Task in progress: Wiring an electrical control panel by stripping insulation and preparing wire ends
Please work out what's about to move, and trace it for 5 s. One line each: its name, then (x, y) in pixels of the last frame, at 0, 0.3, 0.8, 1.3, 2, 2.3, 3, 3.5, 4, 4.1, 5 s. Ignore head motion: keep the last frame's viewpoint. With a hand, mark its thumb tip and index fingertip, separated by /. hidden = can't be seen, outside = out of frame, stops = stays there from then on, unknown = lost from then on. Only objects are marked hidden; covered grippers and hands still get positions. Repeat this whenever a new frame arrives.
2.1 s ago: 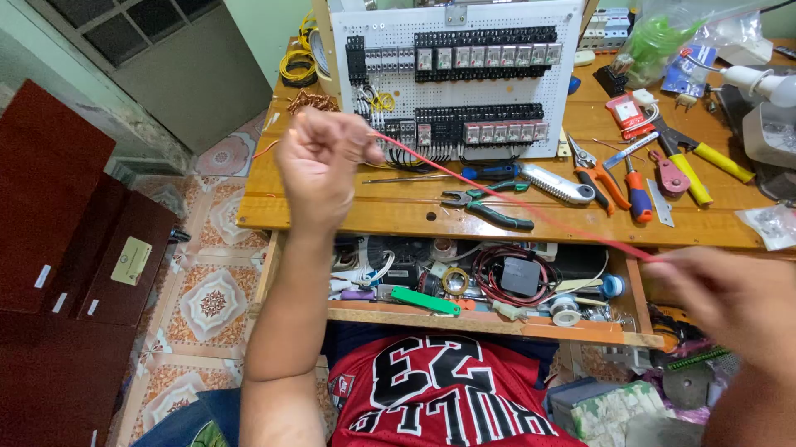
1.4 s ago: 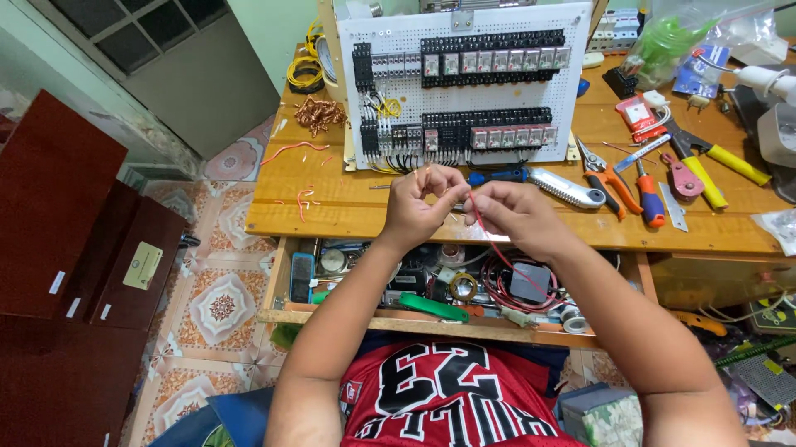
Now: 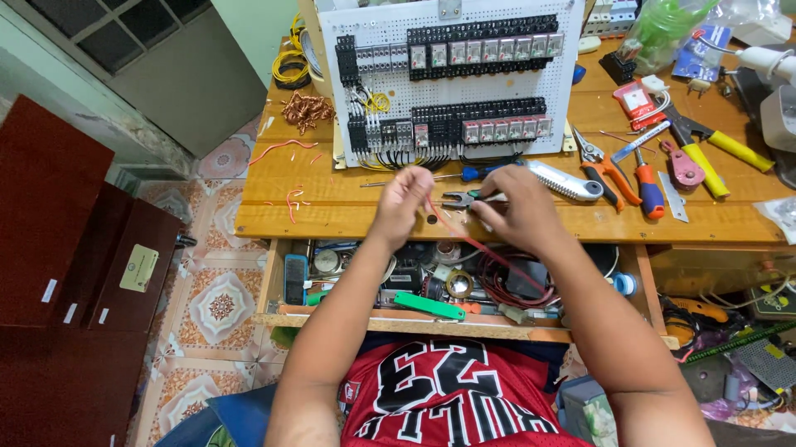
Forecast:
red insulated wire: (479, 246) (469, 239) (465, 244) (452, 246) (450, 248) (437, 260) (438, 192) (416, 214) (387, 244) (362, 256) (338, 286)
green and black pliers: (475, 201) (475, 202) (475, 198) (456, 198) (455, 202) (459, 196) (463, 191) (545, 130) (394, 185) (375, 192) (329, 192)
left hand: (426, 178)/(429, 183) (370, 153)/(380, 159) (392, 161)/(399, 162) (423, 178)/(421, 176) (432, 176)/(428, 174) (430, 176)/(424, 176) (454, 197)/(435, 218) (481, 214)/(467, 229) (343, 215)/(343, 204) (327, 227)/(327, 211) (267, 260)/(266, 252)
right hand: (475, 204)/(487, 197) (485, 226)/(502, 206) (486, 214)/(498, 202) (469, 211)/(469, 215) (465, 218)/(465, 227) (474, 213)/(475, 221) (473, 205)/(481, 212) (548, 144)/(543, 158) (407, 202)/(419, 195) (386, 206)/(398, 197) (351, 211)/(362, 197)

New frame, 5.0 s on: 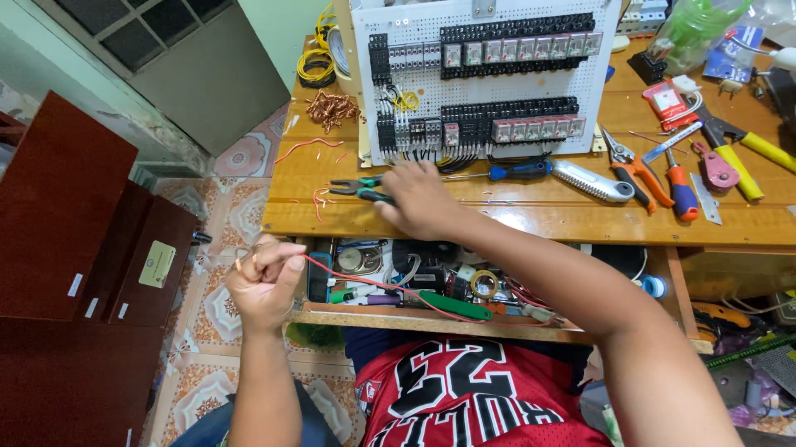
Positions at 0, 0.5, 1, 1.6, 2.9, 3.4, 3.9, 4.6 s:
red insulated wire: (373, 283) (401, 272) (452, 253) (521, 189) (516, 202) (500, 258) (482, 252) (447, 267)
green and black pliers: (367, 189) (510, 196) (520, 201) (537, 196) (537, 196) (537, 196) (537, 196) (534, 181)
left hand: (303, 256)/(303, 248) (395, 222)/(395, 223) (470, 161)/(467, 164) (512, 191)/(517, 186) (515, 207)/(509, 200) (514, 211)/(517, 207) (449, 163)/(458, 168) (447, 160)/(457, 167)
right hand: (380, 208)/(391, 195) (514, 212)/(532, 201) (510, 218)/(525, 206) (540, 188)/(535, 183) (529, 189)/(526, 188) (523, 190)/(522, 192) (514, 213)/(527, 196) (537, 192)/(553, 192)

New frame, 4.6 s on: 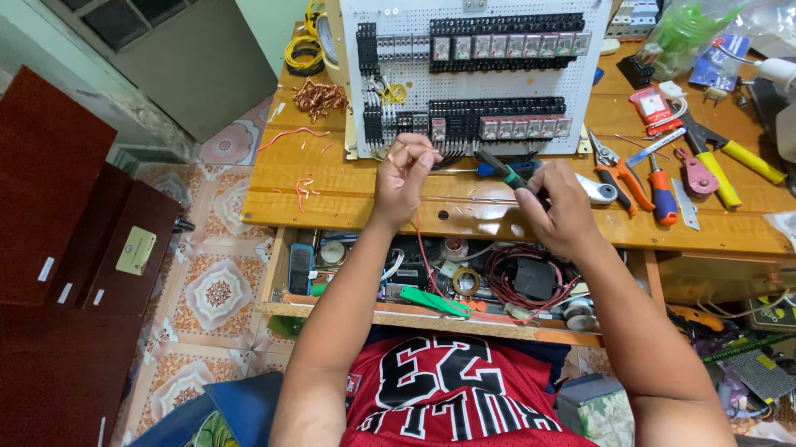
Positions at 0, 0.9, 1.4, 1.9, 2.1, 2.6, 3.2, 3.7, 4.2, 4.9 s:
red insulated wire: (425, 263) (431, 264) (432, 267) (428, 267) (423, 265) (419, 266) (424, 156) (344, 232) (313, 240) (374, 292)
green and black pliers: (511, 179) (502, 186) (502, 189) (506, 184) (503, 185) (494, 187) (518, 171) (429, 180) (332, 187) (461, 189)
left hand: (429, 154)/(439, 163) (454, 174)/(459, 176) (457, 175)/(459, 175) (455, 170)/(431, 186) (459, 170)/(421, 193) (449, 163)/(411, 190) (255, 113)/(251, 158) (282, 161)/(285, 173) (270, 192)/(256, 171) (382, 180)/(378, 183)
right hand: (520, 191)/(535, 191) (500, 203)/(518, 203) (504, 204)/(521, 206) (505, 199)/(525, 202) (500, 202)/(521, 201) (496, 204)/(514, 201) (523, 190)/(540, 191) (449, 195)/(465, 189) (346, 201)/(358, 182) (468, 203)/(486, 198)

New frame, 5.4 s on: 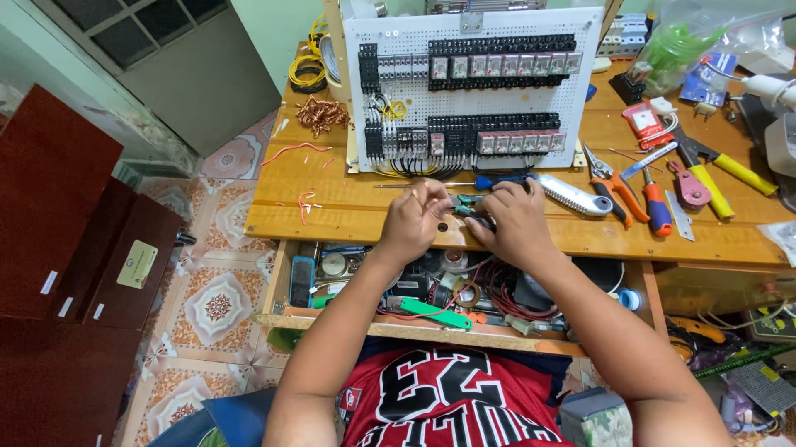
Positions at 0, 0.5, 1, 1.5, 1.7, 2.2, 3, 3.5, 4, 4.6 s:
red insulated wire: (392, 313) (451, 216) (463, 221) (472, 208) (470, 203) (473, 207) (466, 214) (418, 324) (408, 325) (404, 322)
left hand: (450, 200)/(446, 202) (463, 215)/(460, 211) (472, 218)/(472, 217) (461, 206)/(468, 203) (461, 206)/(469, 199) (459, 208)/(470, 203) (469, 215)/(453, 217) (446, 198)/(426, 212) (434, 191)/(432, 181) (434, 190)/(432, 183)
right hand: (469, 219)/(481, 212) (466, 226)/(463, 218) (474, 221)/(476, 216) (484, 207)/(488, 202) (485, 205)/(482, 201) (492, 203)/(483, 204) (476, 211)/(475, 213) (464, 221)/(483, 206) (477, 211)/(492, 205) (485, 214)/(489, 221)

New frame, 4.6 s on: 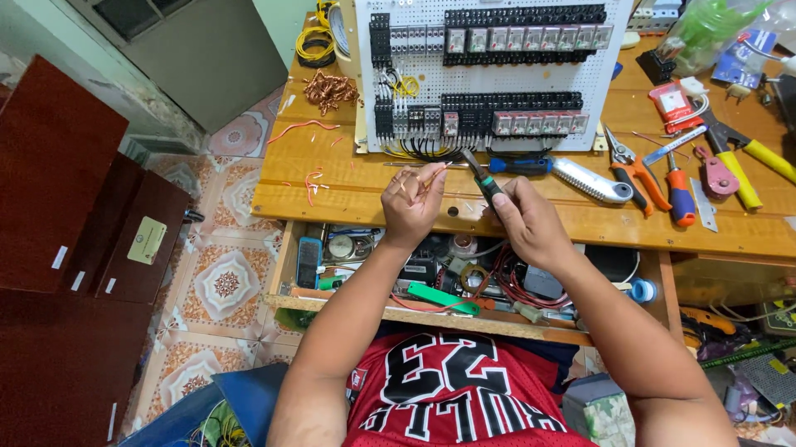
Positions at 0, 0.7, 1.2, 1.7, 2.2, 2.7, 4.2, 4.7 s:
red insulated wire: (410, 308) (416, 308) (411, 302) (400, 301) (407, 301) (412, 301) (404, 275) (477, 218)
green and black pliers: (488, 185) (482, 194) (488, 193) (481, 195) (482, 196) (483, 195) (498, 187) (515, 167)
left hand: (446, 172)/(443, 165) (452, 175)/(449, 169) (457, 172)/(428, 201) (466, 180)/(429, 200) (468, 179)/(428, 205) (468, 178)/(427, 207) (449, 164)/(419, 184) (473, 177)/(425, 204)
right hand: (497, 198)/(502, 205) (489, 201)/(489, 214) (488, 202)/(493, 209) (488, 200)/(485, 217) (488, 197)/(482, 223) (487, 198)/(481, 222) (477, 210)/(488, 211) (473, 218)/(495, 198)

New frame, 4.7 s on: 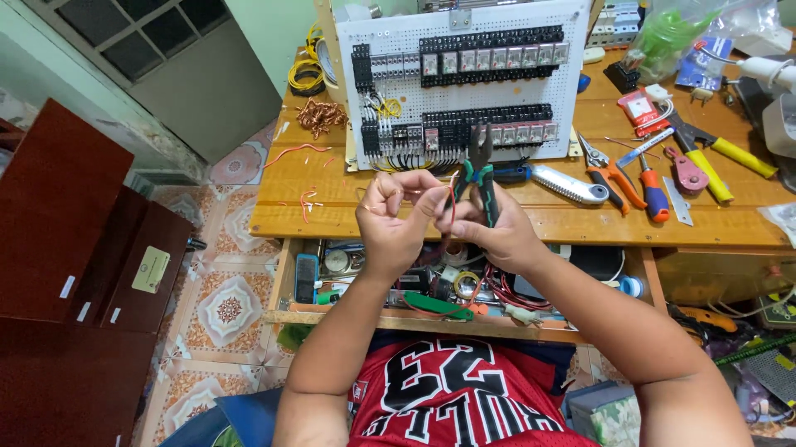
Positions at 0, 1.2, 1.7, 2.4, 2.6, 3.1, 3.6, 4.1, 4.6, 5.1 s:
red insulated wire: (453, 223) (511, 229) (566, 263) (555, 234) (555, 233) (549, 230) (521, 215) (532, 218) (549, 234) (505, 227)
green and black pliers: (478, 174) (478, 138) (485, 162) (496, 155) (501, 152) (488, 160) (458, 205) (462, 206) (468, 199) (550, 138)
left hand: (443, 185)/(402, 212) (422, 192)/(392, 213) (442, 198)/(418, 218) (449, 197)/(430, 211) (449, 196)/(424, 214) (446, 196)/(417, 211) (425, 185)/(402, 211) (441, 188)/(408, 217) (448, 200)/(429, 243) (477, 244)/(474, 264)
right hand: (451, 225)/(470, 205) (462, 177)/(482, 165) (449, 208)/(468, 195) (463, 195)/(475, 186) (467, 194)/(479, 181) (461, 190)/(475, 186) (452, 224)/(455, 231) (462, 226)/(470, 230) (469, 211)/(474, 228) (544, 148)/(537, 163)

